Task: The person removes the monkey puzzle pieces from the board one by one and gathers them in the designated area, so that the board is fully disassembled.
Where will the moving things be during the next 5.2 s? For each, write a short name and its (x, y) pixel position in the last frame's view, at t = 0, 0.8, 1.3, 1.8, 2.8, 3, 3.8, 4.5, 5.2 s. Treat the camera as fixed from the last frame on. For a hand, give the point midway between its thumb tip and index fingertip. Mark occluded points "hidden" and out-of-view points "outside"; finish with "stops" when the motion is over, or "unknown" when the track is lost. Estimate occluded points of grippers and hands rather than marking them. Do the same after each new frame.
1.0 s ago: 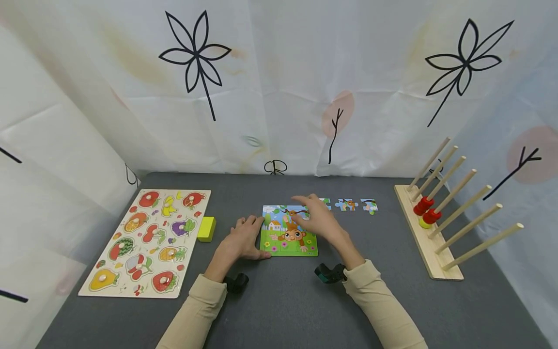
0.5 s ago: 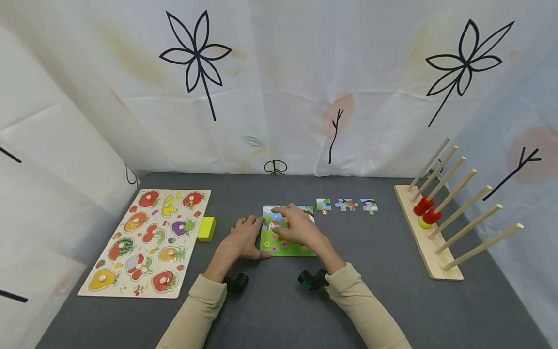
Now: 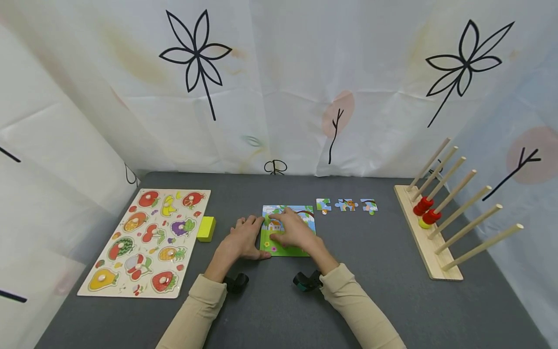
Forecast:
jigsaw piece with white house: (273, 227) (273, 228) (273, 228) (273, 227) (274, 227) (275, 226) (293, 221) (322, 223) (327, 223)
right hand: (267, 228) (268, 231) (269, 231) (268, 230) (268, 231) (269, 229) (295, 222) (318, 224) (326, 223)

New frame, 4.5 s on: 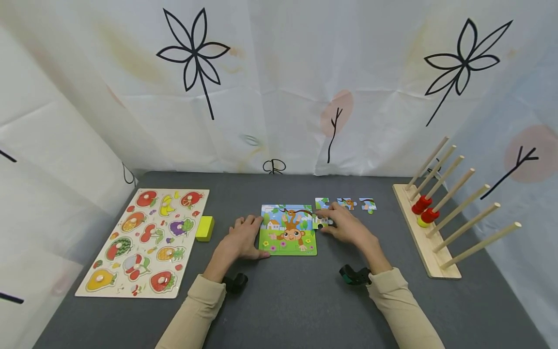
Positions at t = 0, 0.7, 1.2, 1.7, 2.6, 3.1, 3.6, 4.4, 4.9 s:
right hand: (317, 224) (325, 222) (326, 223) (326, 223) (304, 226) (293, 229) (285, 231) (278, 233) (278, 232)

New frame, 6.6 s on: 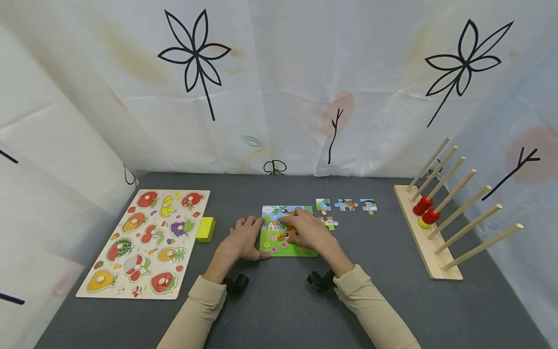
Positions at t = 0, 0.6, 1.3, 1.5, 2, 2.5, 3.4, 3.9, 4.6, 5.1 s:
jigsaw piece with monkey body: (289, 230) (288, 231) (289, 231) (289, 229) (299, 224) (329, 223) (352, 224) stops
right hand: (280, 232) (283, 231) (288, 229) (288, 223) (298, 221) (324, 219) (348, 223) (353, 222) (353, 224) (345, 217)

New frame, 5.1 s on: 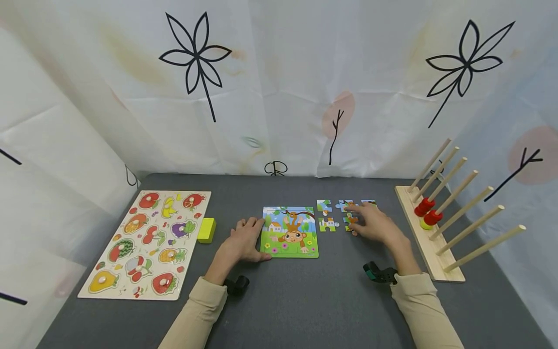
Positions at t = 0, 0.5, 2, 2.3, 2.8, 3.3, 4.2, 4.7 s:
right hand: (346, 218) (325, 223) (297, 233) (297, 233) (296, 233) (296, 233) (299, 232) (301, 231)

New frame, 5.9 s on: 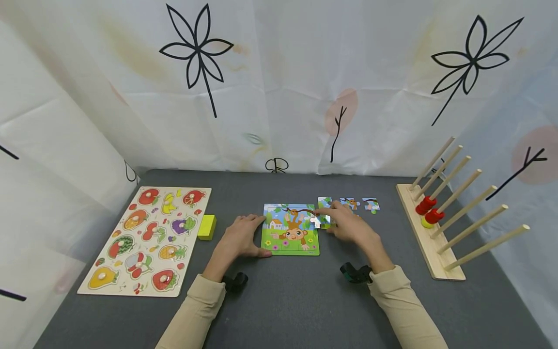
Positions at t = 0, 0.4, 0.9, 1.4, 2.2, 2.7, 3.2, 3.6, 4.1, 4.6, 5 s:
blue-green jigsaw edge piece: (322, 222) (342, 219) (370, 221) (375, 222) stops
right hand: (320, 223) (339, 220) (367, 224) (374, 222) (375, 222) (367, 219) (345, 217) (321, 219) (290, 230) (269, 246) (266, 249)

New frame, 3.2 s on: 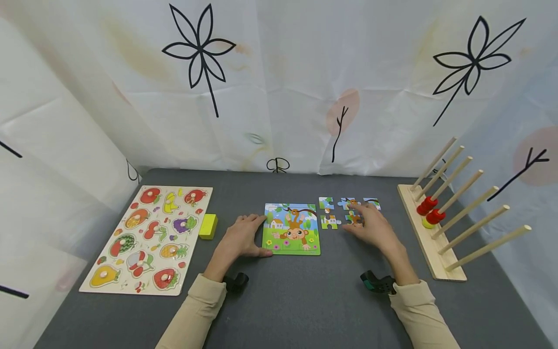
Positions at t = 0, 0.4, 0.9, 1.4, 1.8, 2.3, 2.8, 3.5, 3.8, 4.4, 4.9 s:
right hand: (346, 217) (322, 219) (291, 229) (269, 245) stops

